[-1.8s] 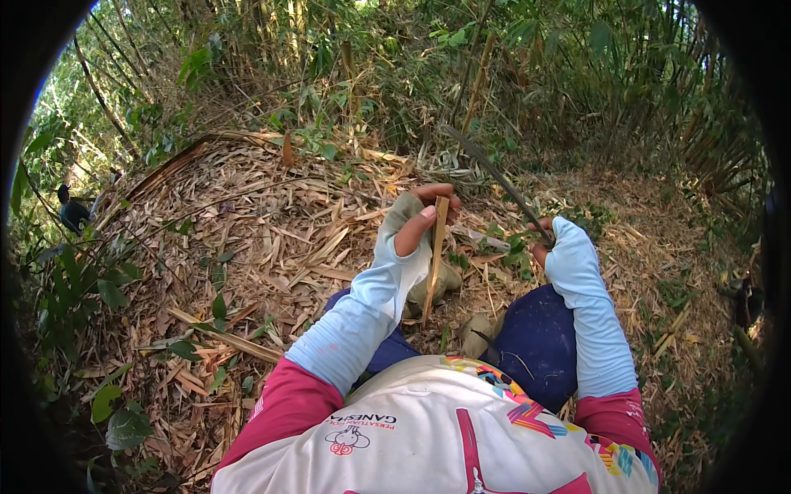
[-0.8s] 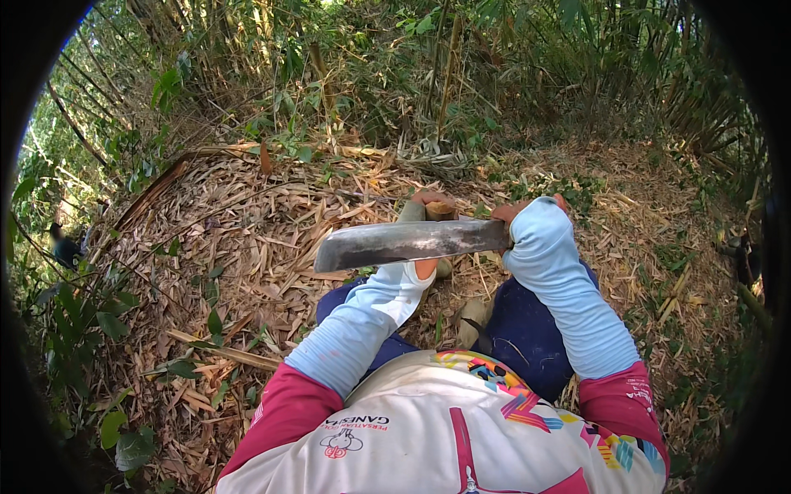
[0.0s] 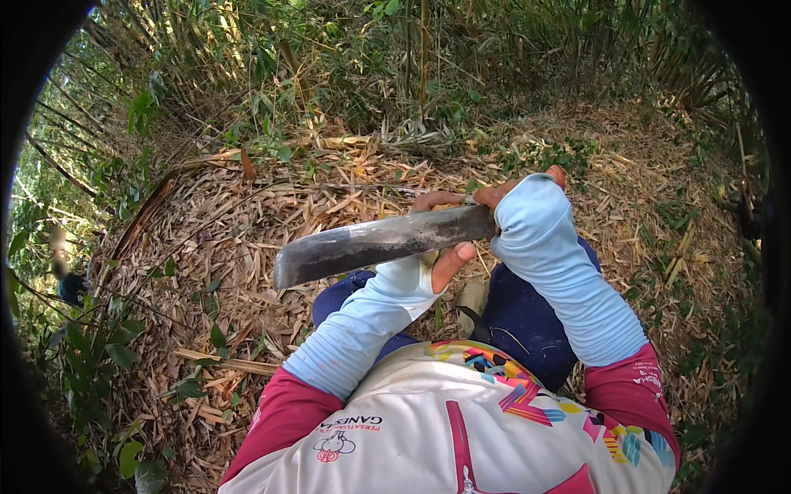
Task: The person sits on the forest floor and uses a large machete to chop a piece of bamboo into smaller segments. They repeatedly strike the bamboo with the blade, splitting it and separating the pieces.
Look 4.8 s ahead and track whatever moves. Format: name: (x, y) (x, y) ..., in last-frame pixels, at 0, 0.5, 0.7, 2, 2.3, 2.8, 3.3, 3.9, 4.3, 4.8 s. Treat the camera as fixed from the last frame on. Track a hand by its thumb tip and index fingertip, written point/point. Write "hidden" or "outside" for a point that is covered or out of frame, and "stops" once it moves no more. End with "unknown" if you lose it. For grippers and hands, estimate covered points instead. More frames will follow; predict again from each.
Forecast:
large machete: (393, 240) (393, 243) (395, 251) (453, 120) (449, 121) (447, 125) (438, 132) (434, 139) (442, 133) (384, 233)
split bamboo piece: (442, 251) hidden hidden (396, 246) (385, 235) (375, 219) (359, 219) (375, 238) (398, 252) (413, 265)
left hand: (474, 250)/(462, 209) (475, 252)/(453, 203) (480, 255)/(449, 203) (397, 185)/(386, 157) (375, 166)/(362, 139) (369, 183)/(365, 177) (333, 179)/(335, 174) (350, 190)/(347, 179) (400, 223)/(385, 189) (419, 232)/(406, 209)
right hand: (498, 222)/(484, 203) (497, 227)/(488, 204) (496, 228)/(488, 204) (495, 191)/(505, 176) (495, 191)/(505, 176) (497, 192)/(508, 178) (496, 197)/(504, 177) (492, 201)/(500, 178) (490, 210)/(493, 187) (489, 240)/(477, 207)

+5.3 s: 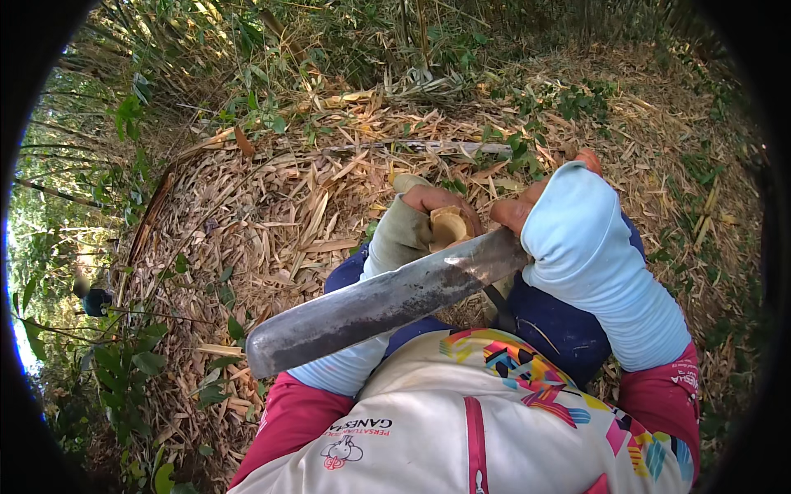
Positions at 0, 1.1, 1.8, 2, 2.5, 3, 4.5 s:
large machete: (395, 298) (395, 294) (398, 291) (404, 289) (456, 98) (401, 284) (410, 276)
split bamboo piece: (450, 231) (454, 225) (460, 219) (466, 217) (511, 274) (473, 212) (484, 212)
left hand: (469, 251)/(455, 201) (483, 242)/(466, 194) (517, 294)/(465, 201) (525, 278)/(468, 198) (542, 303)/(504, 260) (512, 237)/(471, 197) (527, 299)/(483, 196)
right hand: (520, 234)/(516, 222) (511, 217)/(517, 219) (518, 218)/(521, 215) (522, 223)/(529, 213) (574, 169)/(566, 135) (522, 225)/(526, 219) (529, 223)/(529, 213)

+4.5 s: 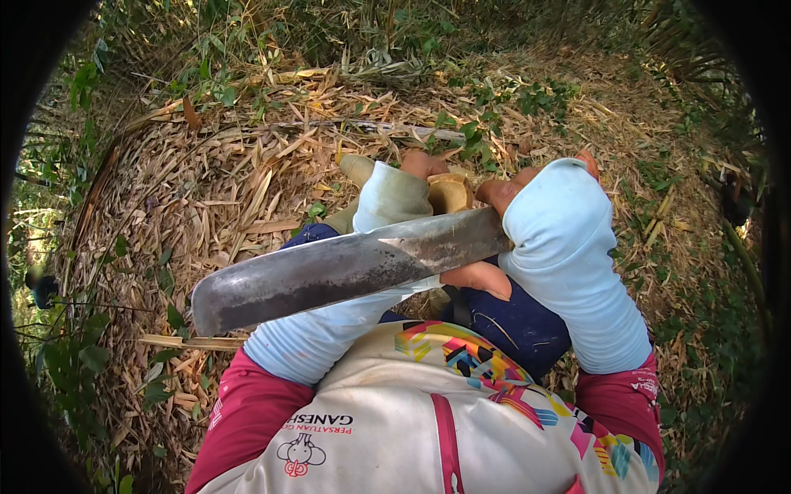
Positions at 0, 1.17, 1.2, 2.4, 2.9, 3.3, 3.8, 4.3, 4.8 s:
large machete: (361, 264) (366, 253) (366, 254) (366, 264) (366, 259) (352, 245) (353, 279) (347, 227) (520, 26)
split bamboo piece: (450, 198) (445, 188) (443, 188) (454, 189) (452, 185) (428, 188) (441, 198) (423, 163) (388, 202)
left hand: (492, 294)/(449, 180) (504, 247)/(458, 189) (503, 248)/(454, 191) (516, 269)/(465, 187) (509, 253)/(467, 171) (505, 260)/(437, 187) (499, 266)/(450, 203) (500, 230)/(449, 185) (453, 251)/(392, 209)
right hand: (496, 214)/(497, 202) (494, 214)/(511, 193) (494, 215)/(511, 193) (471, 265)/(511, 207) (478, 238)/(506, 199) (489, 219)/(496, 190) (452, 283)/(494, 203) (465, 202)/(481, 162) (569, 126)/(569, 104)

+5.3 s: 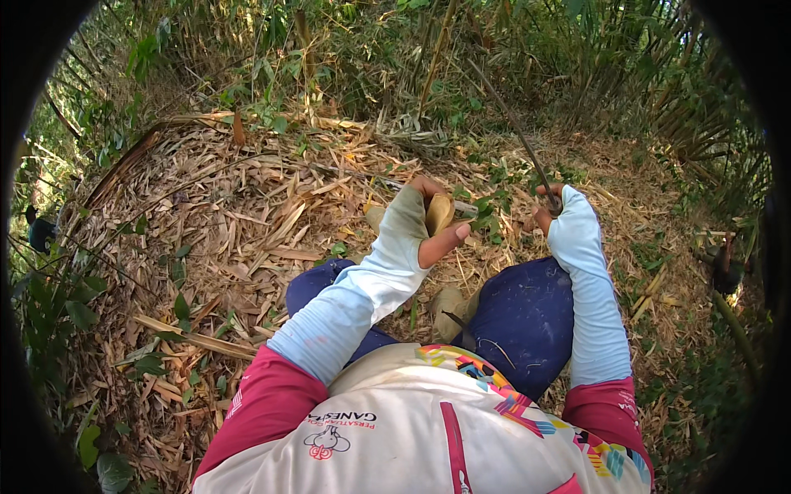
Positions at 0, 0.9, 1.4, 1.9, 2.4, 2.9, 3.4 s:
large machete: (519, 133) (485, 154) (476, 162) (496, 162) (506, 136) (550, 126) (510, 144)
split bamboo piece: (439, 217) (395, 243) (381, 261) (386, 240) (394, 257) (404, 256) (432, 216)
left hand: (464, 230)/(440, 198) (379, 163)/(384, 149) (367, 156)/(380, 174) (415, 192)/(389, 170) (386, 198)/(400, 163) (400, 217)/(414, 177) (435, 228)/(444, 195)
right hand: (539, 208)/(547, 193) (530, 216)/(536, 197) (531, 221)/(535, 199) (544, 223)/(539, 196) (533, 226)/(546, 210) (540, 209)/(552, 206) (526, 230)/(541, 219)

